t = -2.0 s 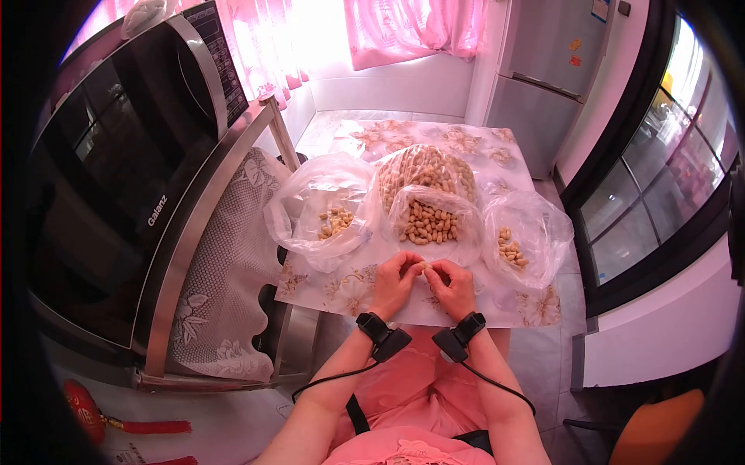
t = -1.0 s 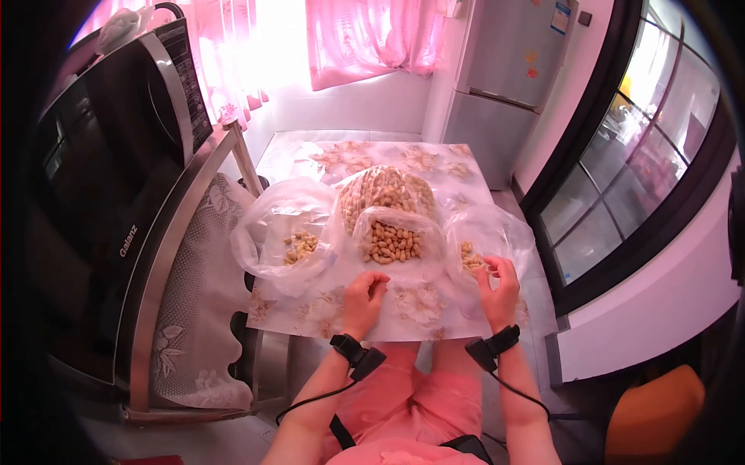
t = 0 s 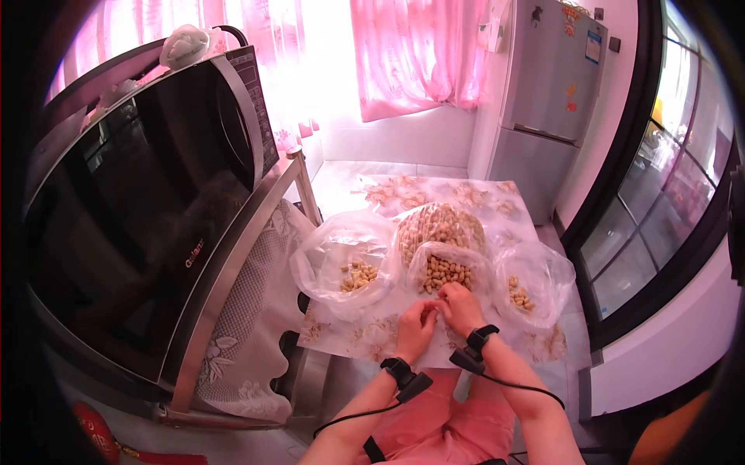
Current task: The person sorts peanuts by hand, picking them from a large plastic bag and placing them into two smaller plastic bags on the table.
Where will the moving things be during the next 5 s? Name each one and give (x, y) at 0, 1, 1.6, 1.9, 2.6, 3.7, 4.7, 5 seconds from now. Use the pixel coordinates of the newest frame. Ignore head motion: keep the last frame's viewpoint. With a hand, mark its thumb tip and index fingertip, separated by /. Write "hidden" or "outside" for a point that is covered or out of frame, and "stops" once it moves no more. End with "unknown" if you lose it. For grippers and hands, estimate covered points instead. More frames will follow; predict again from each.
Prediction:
right hand: (440, 302)/(441, 296) (449, 323)/(451, 311) (447, 325)/(450, 315) (445, 325)/(451, 320) stops

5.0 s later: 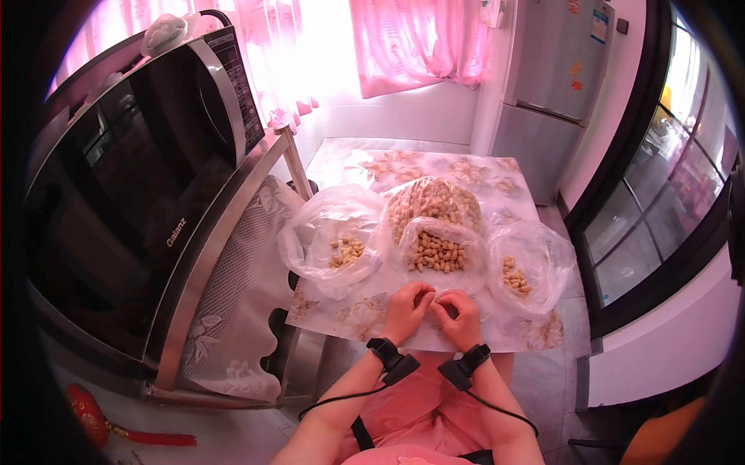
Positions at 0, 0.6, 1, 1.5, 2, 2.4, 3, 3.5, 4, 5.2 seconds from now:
peanut in shell: (434, 299) (527, 283) hidden hidden hidden hidden hidden hidden hidden hidden
peanut in shell: hidden hidden hidden (440, 277) (434, 292) stops
right hand: (434, 306)/(439, 303) (527, 289)/(533, 284) (455, 289)/(455, 274) (441, 286)/(439, 277) (438, 294)/(439, 290) (435, 298)/(437, 293) stops

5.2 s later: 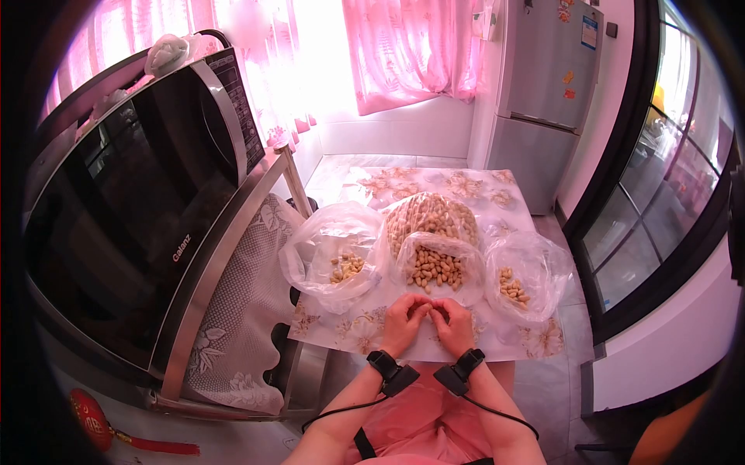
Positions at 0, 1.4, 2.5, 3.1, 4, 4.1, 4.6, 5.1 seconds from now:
left hand: (427, 306)/(426, 302) (423, 303)/(420, 304) (432, 291)/(437, 277) (430, 301)/(436, 293) (431, 304)/(429, 301) stops

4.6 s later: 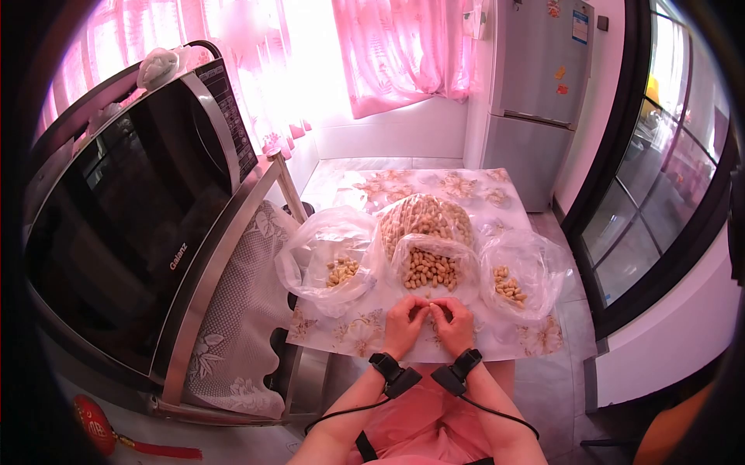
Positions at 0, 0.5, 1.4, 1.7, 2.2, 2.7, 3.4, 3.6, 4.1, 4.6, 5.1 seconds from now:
peanut in shell: (430, 302) (432, 304) (428, 301) (429, 301) (429, 304) (427, 304) (430, 303) (429, 302) (355, 259) hidden hidden
left hand: (426, 307)/(424, 304) (429, 308)/(427, 305) (427, 306)/(425, 305) (428, 307)/(426, 305) (428, 308)/(426, 304) (425, 305)/(423, 303) (428, 307)/(425, 304) (427, 305)/(424, 302) (353, 262)/(352, 262) (424, 296)/(429, 286) (427, 306)/(430, 299)

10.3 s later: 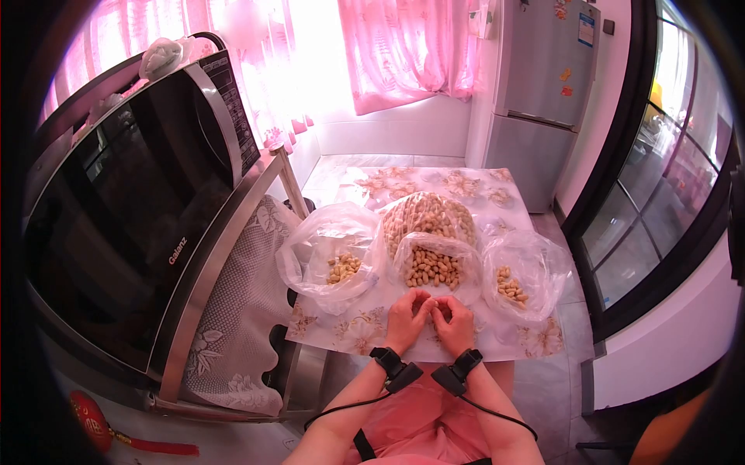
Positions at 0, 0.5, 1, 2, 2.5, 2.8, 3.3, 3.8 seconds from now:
left hand: (433, 299)/(427, 298) (450, 358)/(481, 347) outside (190, 451)/outside (245, 455)/(257, 449) (408, 277)/(415, 282) (414, 297)/(413, 292) (416, 299)/(415, 294)
right hand: (433, 308)/(435, 303) (432, 306)/(437, 302) (430, 305)/(435, 302) (430, 307)/(435, 301) (430, 307)/(435, 304) (431, 307)/(436, 303) (441, 302)/(446, 295) (490, 294)/(495, 281)

